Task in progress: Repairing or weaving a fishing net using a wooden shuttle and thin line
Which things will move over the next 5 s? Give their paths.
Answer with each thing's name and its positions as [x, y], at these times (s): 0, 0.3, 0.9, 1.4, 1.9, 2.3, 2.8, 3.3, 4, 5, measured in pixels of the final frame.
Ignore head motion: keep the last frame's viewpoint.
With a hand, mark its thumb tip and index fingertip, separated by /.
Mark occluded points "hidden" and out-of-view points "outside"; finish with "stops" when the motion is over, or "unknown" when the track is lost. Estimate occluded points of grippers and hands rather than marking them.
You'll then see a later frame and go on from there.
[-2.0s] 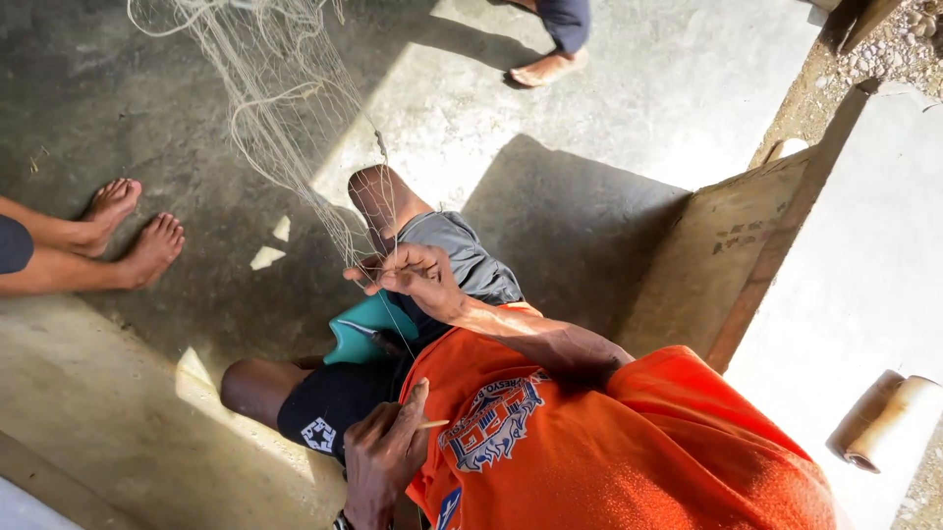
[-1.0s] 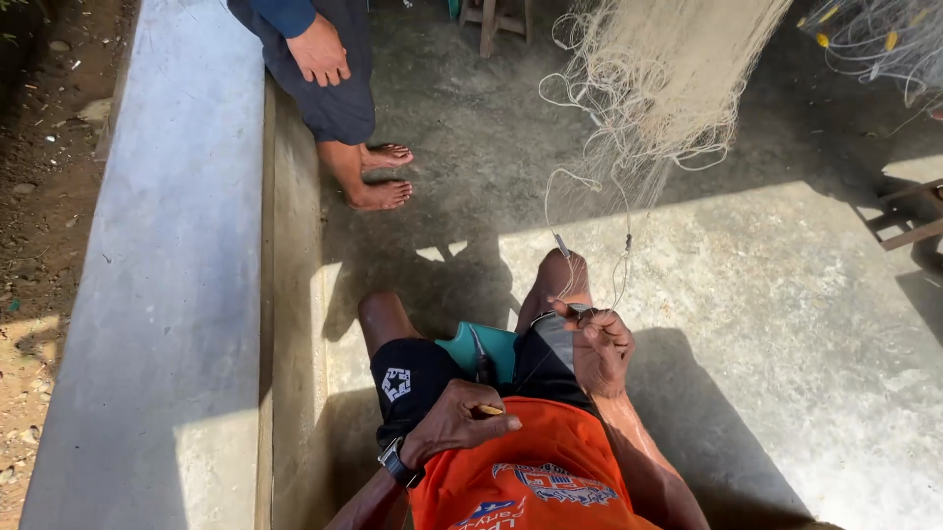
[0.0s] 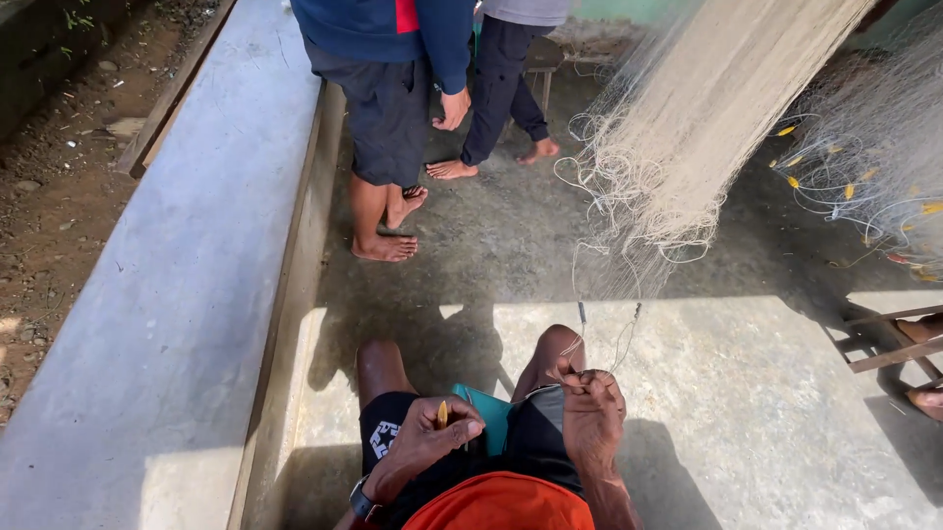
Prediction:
wooden netting shuttle: [442, 415] [425, 407] [479, 377] [523, 326] [494, 336] [479, 341] [473, 315] [329, 276] [459, 315] [452, 349]
white fishing net: [685, 147] [677, 154] [616, 345] [563, 315] [544, 311] [549, 287] [566, 255] [541, 201] [543, 228] [647, 310]
left hand: [480, 422]/[484, 429] [444, 389]/[448, 394] [492, 389]/[500, 384] [525, 327]/[533, 328] [478, 325]/[490, 321] [456, 330]/[468, 322] [428, 296]/[436, 282] [272, 241]/[281, 224] [435, 286]/[443, 275] [439, 327]/[453, 328]
right hand: [595, 385]/[585, 384] [597, 386]/[580, 389] [628, 398]/[612, 394] [600, 371]/[588, 363] [576, 375]/[566, 368] [564, 364]/[559, 363] [549, 369]/[545, 369] [583, 289]/[579, 278] [547, 296]/[528, 279] [616, 352]/[627, 351]

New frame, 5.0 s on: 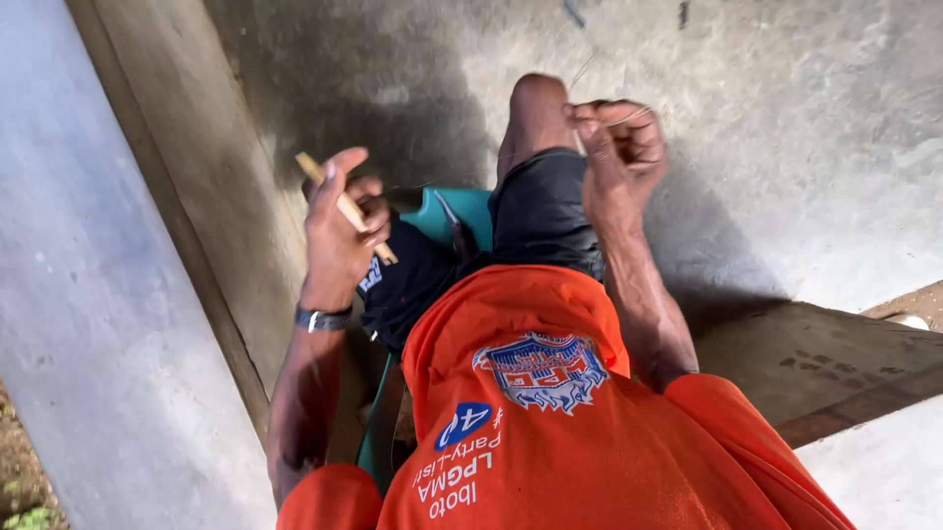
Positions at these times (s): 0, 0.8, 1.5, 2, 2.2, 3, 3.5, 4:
wooden netting shuttle: [346, 208] [488, 211] stops
small knife with wooden handle: [458, 231] [444, 216] [449, 182] [580, 167] [593, 157] [610, 160] [576, 308] [489, 277]
white fishing net: [626, 37] [586, 107] [636, 77] [669, 51] [673, 45] [663, 76] [680, 115] [684, 132]
left hand: [335, 168]/[360, 157] [449, 226]/[440, 223] [457, 185]/[463, 171] [576, 162]/[604, 170] [593, 164]/[612, 176] [602, 157]/[616, 188] [588, 307]/[567, 326] [494, 272]/[501, 300]
right hand: [585, 122]/[600, 115] [554, 131]/[566, 131] [599, 161]/[613, 154] [628, 157]/[640, 149] [644, 153]/[658, 144] [627, 170]/[642, 159] [664, 188]/[681, 181] [674, 182]/[693, 179]

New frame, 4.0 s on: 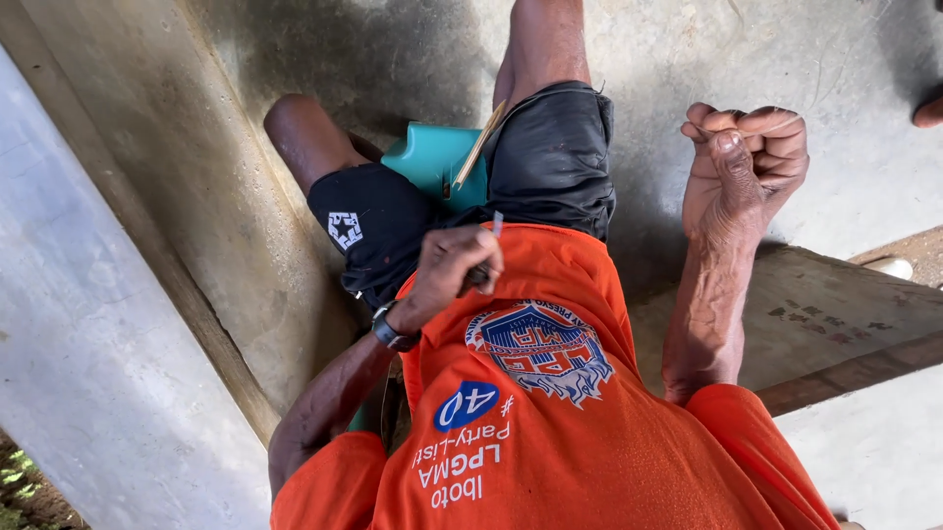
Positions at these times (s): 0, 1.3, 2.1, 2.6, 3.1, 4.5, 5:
small knife with wooden handle: [488, 250] [47, 116] outside outside outside outside outside
white fishing net: [744, 66] outside outside outside outside outside outside
left hand: [493, 238]/[500, 269] outside outside outside outside outside outside
right hand: [720, 134]/[743, 129] outside outside outside outside outside outside

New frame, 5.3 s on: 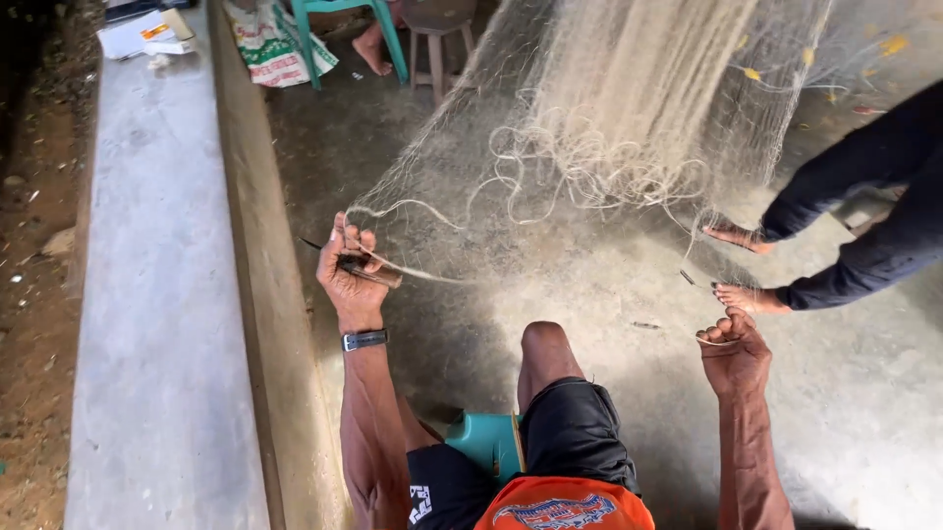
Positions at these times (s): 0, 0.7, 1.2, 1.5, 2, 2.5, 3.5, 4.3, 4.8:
small knife with wooden handle: [357, 265] [342, 290] [218, 273] [204, 278] [219, 278] [212, 284] [218, 333] [188, 337] [345, 305]
white fishing net: [604, 125] [608, 130] [569, 120] [565, 117] [531, 160] [514, 195] [423, 225] [400, 240] [501, 245]
left hand: [336, 235]/[340, 216] [340, 250]/[340, 246] [205, 236]/[194, 228] [194, 235]/[169, 232] [206, 240]/[179, 233] [214, 244]/[196, 240] [222, 289]/[202, 285] [184, 294]/[165, 283] [359, 295]/[358, 290]
right hand: [737, 318]/[733, 310] [780, 315]/[778, 309] [684, 300]/[675, 294] [687, 301]/[684, 292] [692, 307]/[696, 300] [702, 302]/[704, 297] [626, 290]/[603, 270] [451, 300]/[442, 271] [462, 317]/[469, 294]

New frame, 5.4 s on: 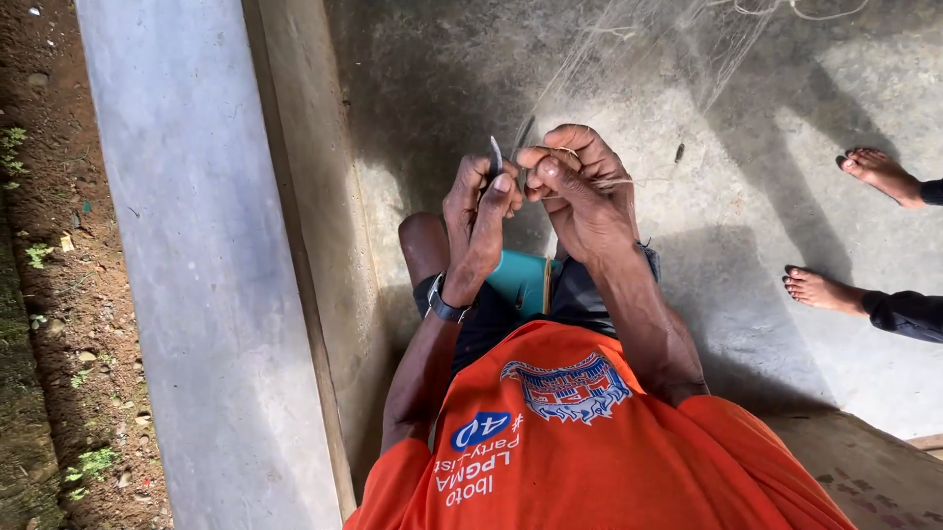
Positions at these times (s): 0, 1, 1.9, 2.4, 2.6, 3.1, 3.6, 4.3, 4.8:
small knife with wooden handle: [494, 174] [457, 214] [444, 227] [490, 229] [494, 229] [501, 230] [471, 299] [282, 207] [315, 154]
white fishing net: [626, 74] [547, 115] [555, 116] [573, 128] [583, 131] [593, 132] [591, 124] [439, 58] [437, 69]
left hand: [501, 175]/[514, 176] [450, 173]/[450, 166] [425, 214]/[450, 201] [479, 236]/[498, 243] [480, 231]/[499, 253] [487, 229]/[507, 266] [449, 279]/[487, 288] [228, 167]/[235, 143] [275, 103]/[287, 83]
right hand: [545, 165]/[551, 141] [583, 194]/[590, 172] [507, 217]/[526, 200] [506, 230]/[528, 218] [507, 229]/[532, 216] [513, 234]/[537, 220] [521, 222]/[540, 203] [572, 133]/[572, 111] [580, 172]/[578, 155]

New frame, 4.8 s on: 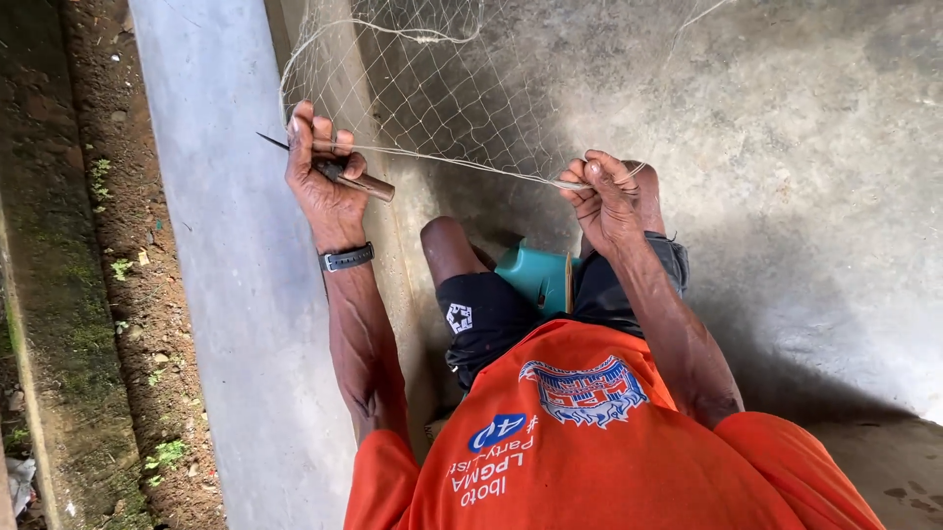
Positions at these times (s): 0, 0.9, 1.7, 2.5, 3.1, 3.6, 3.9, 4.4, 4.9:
small knife with wooden handle: [333, 169] [401, 214] [337, 145] [349, 144] [460, 223] [393, 217] [327, 222] [234, 188] [263, 185]
white fishing net: [442, 81] [479, 87] [473, 29] [457, 74] [525, 96] [475, 83] [446, 62] [460, 36] [491, 60]
left hand: [296, 125]/[305, 106] [372, 173]/[389, 161] [305, 98]/[312, 87] [326, 91]/[331, 87] [433, 172]/[491, 163] [369, 177]/[373, 163] [302, 186]/[296, 175] [198, 149]/[191, 138] [251, 136]/[250, 126]
right hand: [592, 170]/[590, 154] [465, 199]/[465, 175] [615, 168]/[619, 153] [625, 187]/[624, 191] [521, 216]/[516, 214] [602, 164]/[593, 156] [700, 89]/[699, 86] [787, 101]/[777, 102] [706, 177]/[692, 151]

